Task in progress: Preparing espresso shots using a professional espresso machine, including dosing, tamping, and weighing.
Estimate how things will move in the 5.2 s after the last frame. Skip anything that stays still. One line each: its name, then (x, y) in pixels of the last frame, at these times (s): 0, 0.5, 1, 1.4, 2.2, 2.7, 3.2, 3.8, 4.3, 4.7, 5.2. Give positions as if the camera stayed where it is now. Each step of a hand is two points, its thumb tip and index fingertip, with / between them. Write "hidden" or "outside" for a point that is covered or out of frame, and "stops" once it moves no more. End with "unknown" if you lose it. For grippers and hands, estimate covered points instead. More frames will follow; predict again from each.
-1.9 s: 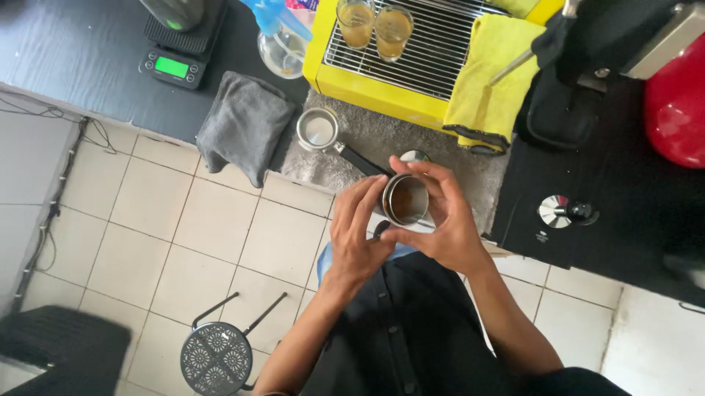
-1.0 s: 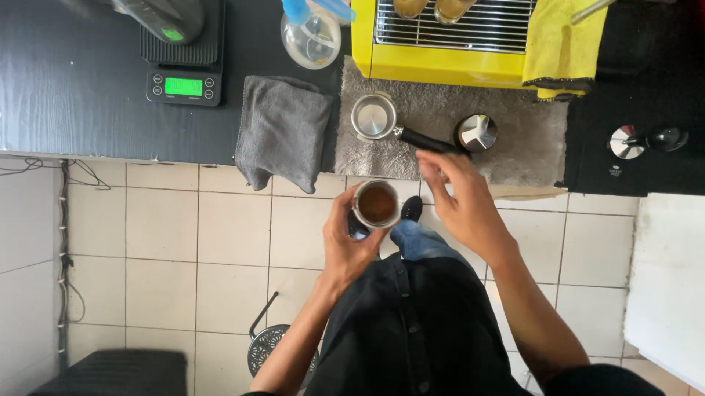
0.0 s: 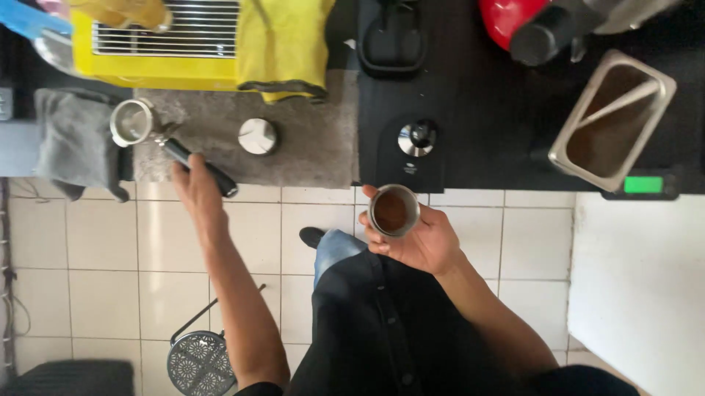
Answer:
steel dosing cup: (393, 210) (391, 209) (399, 224) (413, 225) (431, 214) (428, 205) (426, 203) (456, 190) (463, 184) (355, 139) (350, 119)
portafilter with black handle: (160, 140) (286, 213) (381, 241) (411, 242) (413, 228) (414, 223) (412, 222) (411, 222) (410, 221) (414, 213) (419, 212)
left hand: (200, 150)/(200, 157) (286, 250)/(267, 231) (338, 263)/(353, 232) (388, 267)/(379, 240) (402, 244)/(414, 234) (405, 240)/(422, 236) (404, 239)/(423, 235) (404, 234)/(424, 231) (405, 233)/(425, 231) (407, 237)/(420, 240) (403, 239)/(417, 243)
right hand: (411, 197)/(363, 189) (411, 205)/(384, 197) (420, 213)/(402, 197) (443, 217)/(425, 208) (427, 231)/(427, 189) (426, 222)/(424, 181) (424, 222)/(422, 180) (451, 211)/(467, 157) (493, 190)/(462, 156) (377, 127)/(336, 123) (379, 204)/(360, 191)

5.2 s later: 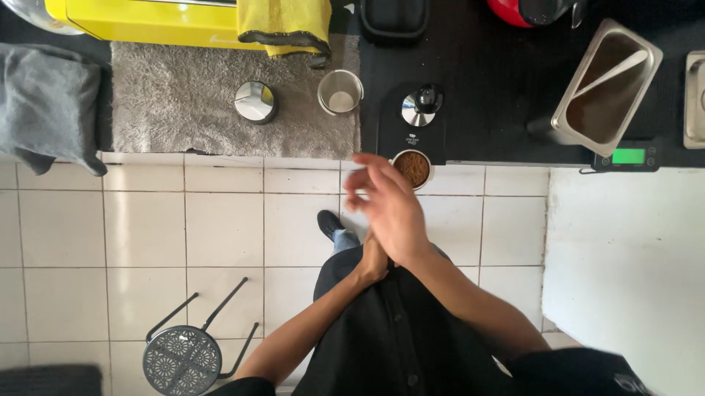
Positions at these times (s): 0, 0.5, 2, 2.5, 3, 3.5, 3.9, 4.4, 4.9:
portafilter with black handle: (412, 180) (403, 190) (406, 188) (407, 187) (408, 189) (415, 168) (392, 186) (393, 178) (401, 177)
round black and chrome coffee distributor: (256, 102) (256, 102) (256, 102) (256, 102) (256, 102) (256, 102) (281, 132) (326, 186) (429, 137)
left hand: (395, 213)/(409, 218) (393, 209)/(406, 220) (397, 207)/(417, 206) (397, 208)/(416, 206) (397, 206)/(417, 207) (395, 205)/(412, 204) (382, 200)/(404, 199) (384, 203)/(405, 205) (389, 198)/(410, 197)
right hand: (373, 170)/(351, 159) (400, 193)/(420, 145) (393, 204)/(408, 151) (389, 202)/(397, 153) (417, 166)/(412, 151) (306, 155)/(257, 152) (256, 105)/(231, 105) (337, 218)/(290, 163) (420, 149)/(439, 126)

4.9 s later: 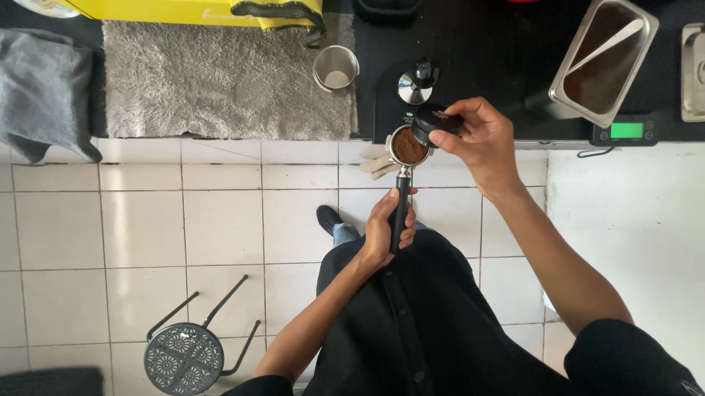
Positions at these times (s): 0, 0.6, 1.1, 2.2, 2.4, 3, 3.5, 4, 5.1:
portafilter with black handle: (405, 169) (411, 170) (411, 169) (409, 174) (408, 172) (404, 176) (416, 179) (412, 173) (407, 191)
round black and chrome coffee distributor: (436, 125) (423, 140) (421, 140) (413, 148) (412, 141) (410, 148) (437, 137) (263, 99) (277, 87)
left hand: (393, 190)/(414, 189) (399, 189)/(419, 190) (399, 189)/(419, 189) (398, 190)/(418, 191) (398, 190)/(417, 191) (393, 193)/(413, 194) (403, 192)/(422, 199) (398, 199)/(415, 202) (401, 198)/(416, 204)
right hand: (427, 138)/(446, 115) (415, 164)/(454, 138) (414, 162)/(451, 139) (440, 170)/(407, 139) (391, 157)/(443, 131) (403, 174)/(399, 126) (434, 181)/(464, 113) (262, 121)/(257, 71) (422, 100)/(420, 76)

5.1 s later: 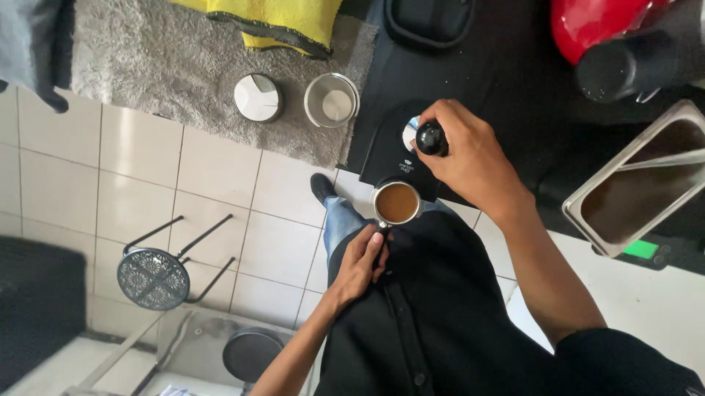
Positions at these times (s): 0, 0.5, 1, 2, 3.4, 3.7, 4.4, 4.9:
portafilter with black handle: (386, 225) (394, 221) (393, 217) (394, 213) (402, 210) (404, 212) (405, 211) (413, 207)
steel tamper with black knob: (426, 136) (431, 185) (403, 206) (402, 194) (414, 187) stops
left hand: (376, 233)/(391, 241) (386, 231)/(401, 239) (384, 231)/(398, 241) (386, 229)/(398, 239) (396, 225)/(400, 233) (399, 227)/(401, 235) (398, 227)/(401, 233) (408, 227)/(409, 227)
right hand: (419, 150)/(422, 128) (418, 190)/(429, 180) (399, 211)/(403, 200) (411, 208)/(413, 181) (418, 199)/(422, 192) (415, 199)/(422, 190) (411, 206)/(419, 178) (404, 201)/(417, 184)

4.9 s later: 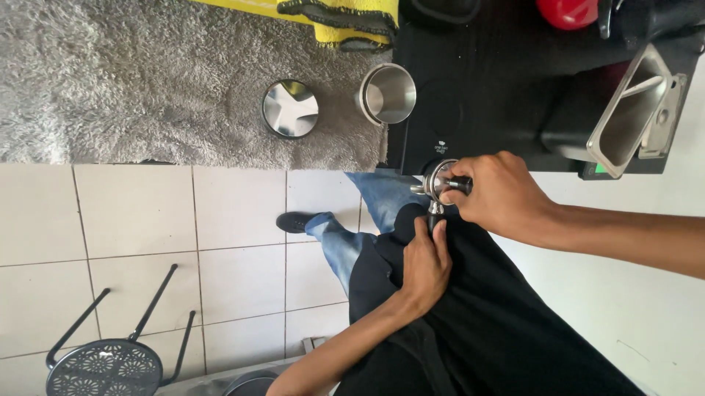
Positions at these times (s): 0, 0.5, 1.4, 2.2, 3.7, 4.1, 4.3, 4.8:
portafilter with black handle: (436, 206) (439, 202) (439, 198) (427, 264) hidden hidden hidden hidden
steel tamper with black knob: (453, 184) (451, 175) (447, 173) (447, 109) (333, 167) stops
left hand: (442, 226)/(436, 226) (446, 219)/(438, 226) (447, 215)/(441, 219) (429, 278)/(435, 279) outside outside outside outside
right hand: (450, 203)/(452, 182) (442, 185)/(458, 172) (448, 176)/(469, 184) (423, 110)/(476, 112) unknown

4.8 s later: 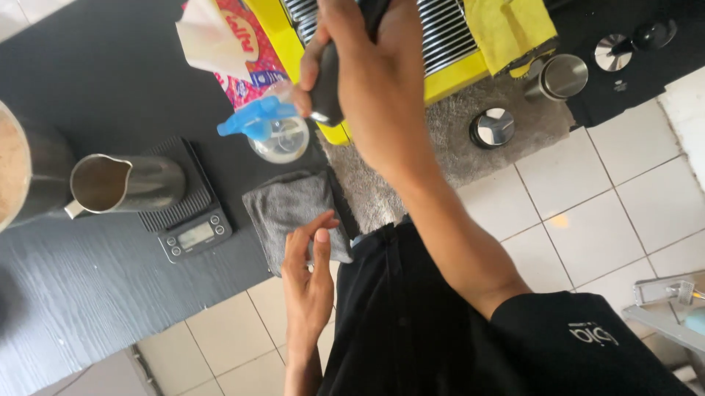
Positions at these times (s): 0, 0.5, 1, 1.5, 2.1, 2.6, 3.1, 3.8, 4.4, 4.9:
portafilter with black handle: (342, 49) (423, 115) (439, 38) stops
shot glass with coffee residue: (357, 51) (357, 51) (357, 51) (380, 48) (380, 41) stops
left hand: (325, 231)/(333, 214) (339, 205)/(351, 194) (371, 76)/(312, 40) (391, 61)/(356, 25) (401, 59)/(342, 15) (381, 84)/(328, 42) (343, 241)/(343, 228) (415, 319)/(414, 294) (487, 258)/(487, 244) (444, 251)/(444, 244)
right hand: (319, 0)/(323, 39) (390, 72)/(392, 92) (401, 71)/(427, 48) (400, 59)/(432, 20) (446, 79)/outside outside/(509, 6) outside/(659, 257) (395, 266)/(375, 236) outside/(675, 203) outside

